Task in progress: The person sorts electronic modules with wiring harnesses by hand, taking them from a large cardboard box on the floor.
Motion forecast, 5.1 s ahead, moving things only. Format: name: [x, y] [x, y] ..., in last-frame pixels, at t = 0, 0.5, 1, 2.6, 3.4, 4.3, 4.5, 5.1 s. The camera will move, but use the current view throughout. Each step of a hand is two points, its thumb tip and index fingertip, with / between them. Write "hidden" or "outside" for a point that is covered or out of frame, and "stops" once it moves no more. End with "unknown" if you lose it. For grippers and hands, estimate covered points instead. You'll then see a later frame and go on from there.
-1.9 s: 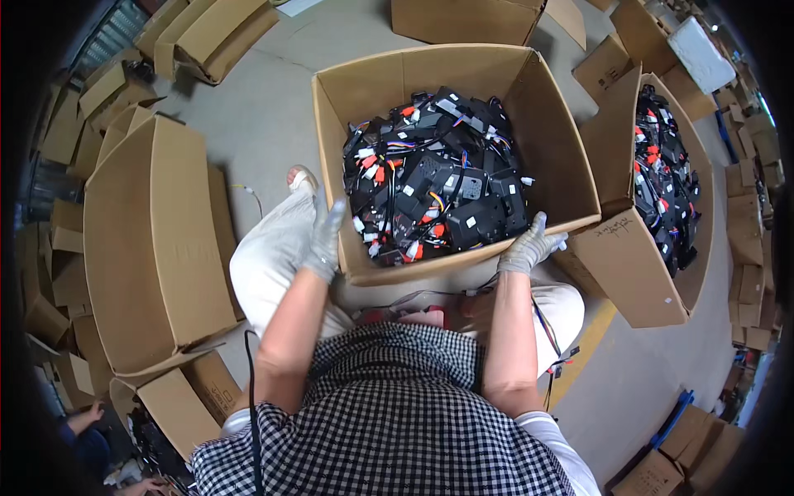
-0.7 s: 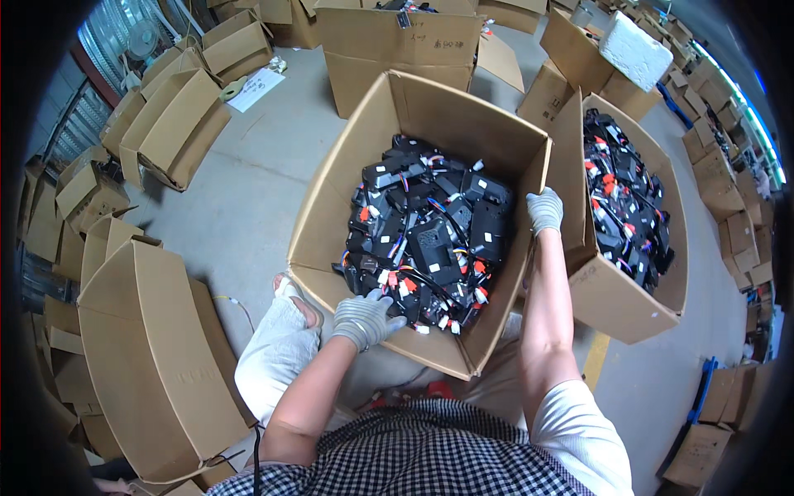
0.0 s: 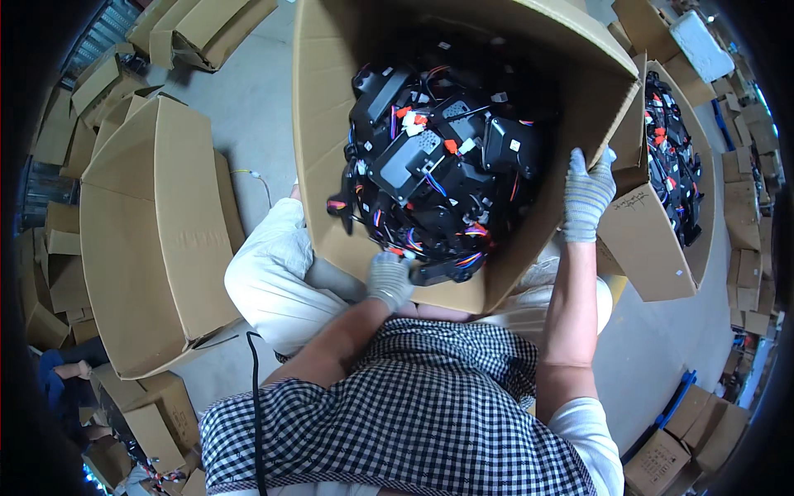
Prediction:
large cardboard box of electronic modules: [453, 149] [463, 175] [465, 182] stops
multicolored test cable with white plug: hidden hidden hidden [438, 335] [449, 333] [499, 220] [498, 215] [519, 186]
black display module with wiring harness: hidden hidden [364, 215] [369, 217] [363, 245] [396, 251] [395, 253] [400, 249]
black display module with wiring harness: [447, 269] [447, 269] [447, 269] [447, 269] [447, 269] [447, 269] [447, 269] [466, 270]
left hand: [412, 273]/[407, 263] [402, 272]/[399, 261] [399, 296]/[397, 283] [366, 232]/[364, 235] [364, 275]/[359, 252] [415, 325]/[417, 306] [417, 322]/[421, 302] [406, 312]/[412, 293]
right hand: [579, 147]/[595, 141] [594, 150]/[610, 145] [638, 194]/[642, 176] [437, 337]/[435, 338] [449, 333]/[448, 335] [508, 212]/[498, 212] [505, 214]/[496, 212] [523, 187]/[512, 181]

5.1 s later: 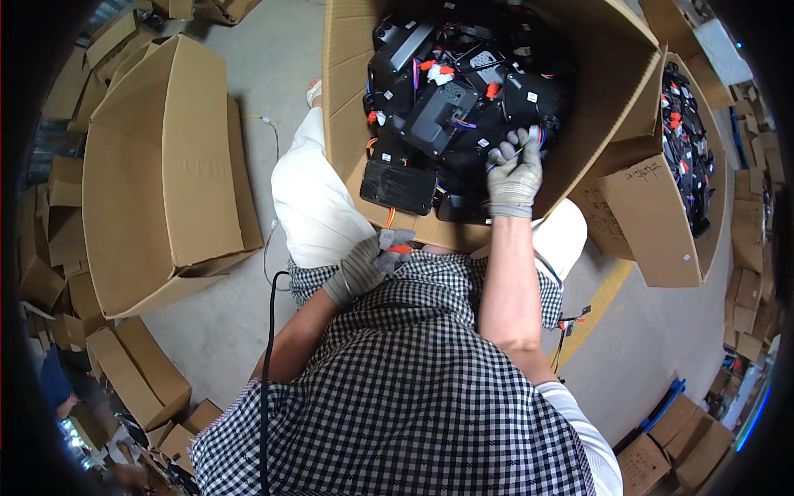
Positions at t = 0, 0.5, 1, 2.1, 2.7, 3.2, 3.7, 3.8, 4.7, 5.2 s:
multicolored test cable with white plug: [531, 136] [382, 260] [418, 223] [416, 272] [452, 121] [441, 150] [414, 253] [414, 247] [417, 241] [420, 249]
black display module with wiring harness: [465, 208] [428, 215] [419, 212] [423, 216] [422, 220] [426, 219] hidden hidden hidden hidden
left hand: [397, 254]/[406, 235] [334, 202]/[360, 178] [373, 232]/[398, 204] [396, 281]/[393, 254] [364, 227]/[402, 237] [381, 223]/[390, 222] [404, 201]/[401, 189] [398, 177]/[393, 180] [387, 254]/[392, 239] [397, 270]/[382, 239]
right hand: [535, 138]/[524, 131] [383, 264]/[375, 262] [427, 226]/[420, 241] [425, 277]/[424, 284] [449, 121]/[446, 134] [438, 154]/[443, 162] [416, 253]/[410, 243] [414, 248]/[410, 227] [434, 244]/[425, 261] [428, 252]/[420, 262]

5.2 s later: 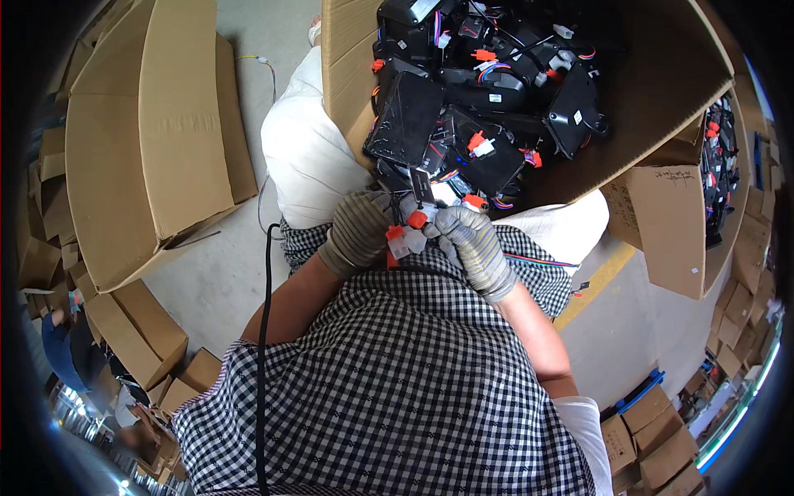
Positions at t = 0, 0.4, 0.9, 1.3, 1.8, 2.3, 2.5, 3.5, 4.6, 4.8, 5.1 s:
multicolored test cable with white plug: [434, 217] [436, 219] [455, 230] [449, 239] [473, 204] [516, 187] [504, 190] [460, 212] hidden hidden hidden
black display module with wiring harness: [485, 155] [483, 154] [485, 153] [504, 164] [486, 160] [484, 160] [480, 156] [478, 159] [498, 159] [506, 160] [514, 165]
black display module with wiring harness: [406, 119] [406, 120] [408, 120] [381, 108] [364, 111] [371, 113] [367, 112] [355, 121] [379, 126] [372, 134] [396, 118]
left hand: [405, 233]/[391, 199] [394, 224]/[390, 210] [422, 236]/[427, 208] [415, 234]/[416, 208] [416, 212]/[425, 191] [433, 191]/[427, 173] [431, 200]/[434, 176] [421, 207]/[417, 200] [446, 254]/[466, 231] [455, 249]/[469, 235] [446, 250]/[465, 226]
right hand: [443, 222]/[433, 231] [442, 218]/[433, 228] [501, 159]/[505, 150] [532, 183]/[532, 167] [484, 218]/[481, 213] [522, 193]/[505, 199] [510, 197]/[490, 202] [471, 206]/[459, 222] [365, 133]/[389, 103] [347, 131]/[385, 103] [398, 133]/[410, 95]

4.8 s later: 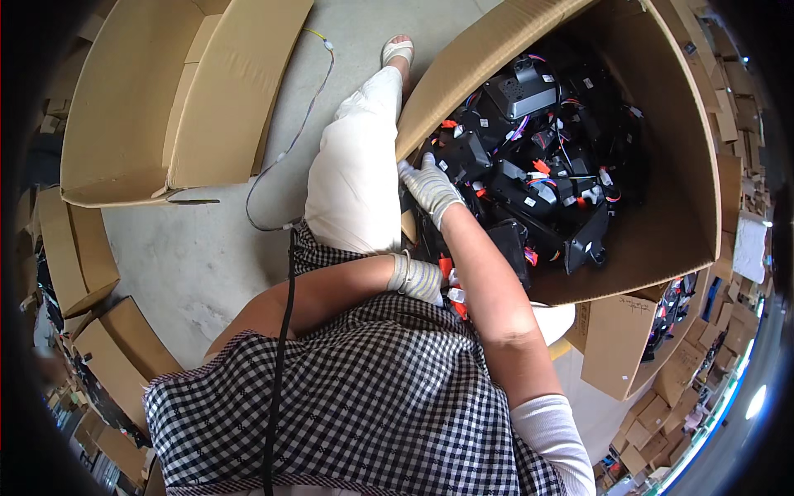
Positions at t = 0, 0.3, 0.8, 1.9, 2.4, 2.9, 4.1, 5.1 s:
multicolored test cable with white plug: hidden hidden [458, 305] [533, 119] [563, 215] [414, 294] [442, 282] [391, 274]
black display module with wiring harness: [509, 248] [519, 257] [496, 272] [500, 262] [500, 257] [501, 257] [495, 239] [482, 242]
black display module with wiring harness: [417, 180] [441, 176] [490, 190] [457, 191] [448, 185] [441, 183] [436, 180] hidden
black display module with wiring harness: hidden hidden hidden [512, 184] [511, 183] [490, 190] [482, 174] [462, 179]
left hand: [438, 304]/[452, 296] [439, 303]/[460, 289] [432, 291]/[441, 285] [419, 257]/[435, 249] [429, 251]/[443, 238] [421, 243]/[423, 233] [402, 245]/[414, 251] [344, 268]/[347, 267]
right hand: [401, 168]/[437, 157] [439, 190]/[459, 161] [504, 229]/[522, 176] [527, 122]/[519, 124] [558, 239]/[566, 227] [435, 315]/[429, 307] [456, 281]/[441, 289] [443, 222]/[448, 196]

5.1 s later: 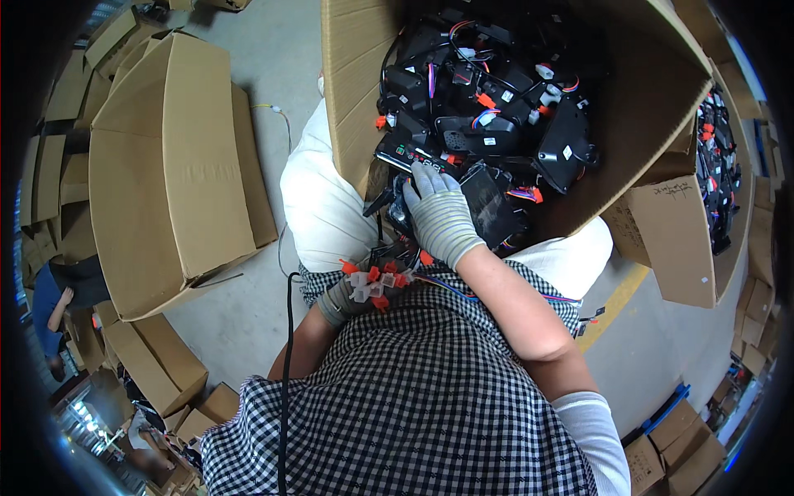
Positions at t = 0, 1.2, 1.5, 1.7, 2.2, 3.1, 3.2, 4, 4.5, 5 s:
multicolored test cable with white plug: [416, 275] [504, 126] [492, 105] [474, 145] [417, 239] [449, 224] [449, 227] [460, 271] [452, 269] [478, 95]
black display module with wiring harness: [490, 205] [490, 215] [487, 211] [490, 220] [496, 213] hidden hidden hidden hidden hidden
black display module with wiring harness: [478, 136] [478, 136] [468, 135] [461, 142] [444, 173] [447, 192] [449, 191] [441, 196] stops
left hand: [369, 288]/[373, 286] [373, 235]/[395, 250] [384, 239]/[402, 249] [378, 235]/[398, 246] [372, 241]/[388, 232] [390, 215]/[415, 206] [394, 219]/[420, 210] [423, 297]/[428, 268] [425, 251]/[428, 230] [326, 70]/[325, 75]
right hand: [420, 208]/[411, 181] [503, 139]/[493, 147] [492, 108]/[496, 110] [477, 151]/[483, 152] [426, 250]/[420, 241] [464, 226]/[452, 245] [461, 228]/[453, 249] [459, 271]/[458, 283] [450, 266]/[458, 278] [487, 122]/[500, 118]

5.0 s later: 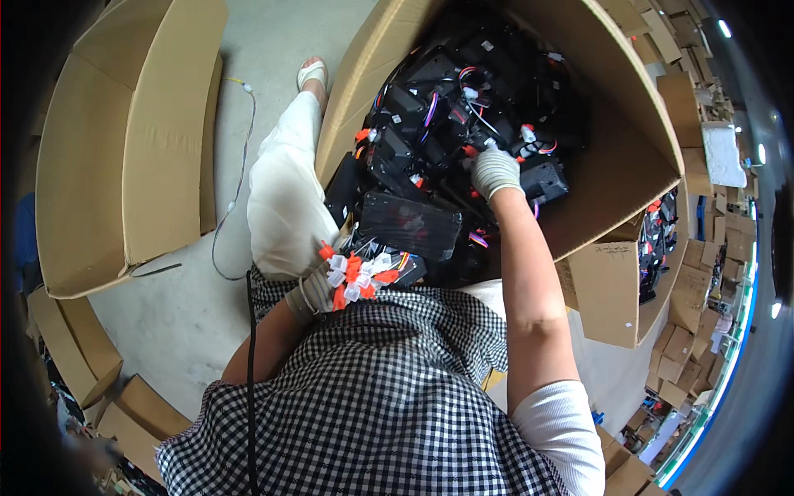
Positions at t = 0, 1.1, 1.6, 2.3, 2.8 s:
multicolored test cable with white plug: [489, 146] [454, 244] [445, 268] [434, 295] [428, 310]
black display module with wiring harness: [411, 226] [434, 204] [430, 209] [424, 220] [427, 213]
black display module with wiring harness: [541, 182] [511, 192] [496, 185] [484, 175] [385, 174]
left hand: [357, 63]/[353, 67] [409, 259]/[431, 242] [403, 242]/[418, 256] [396, 287]/[410, 274] [389, 302]/[404, 290]
right hand: [487, 172]/[497, 172] [453, 255]/[445, 243] [461, 265]/[441, 292] [484, 207]/[521, 192] [437, 250]/[429, 240]

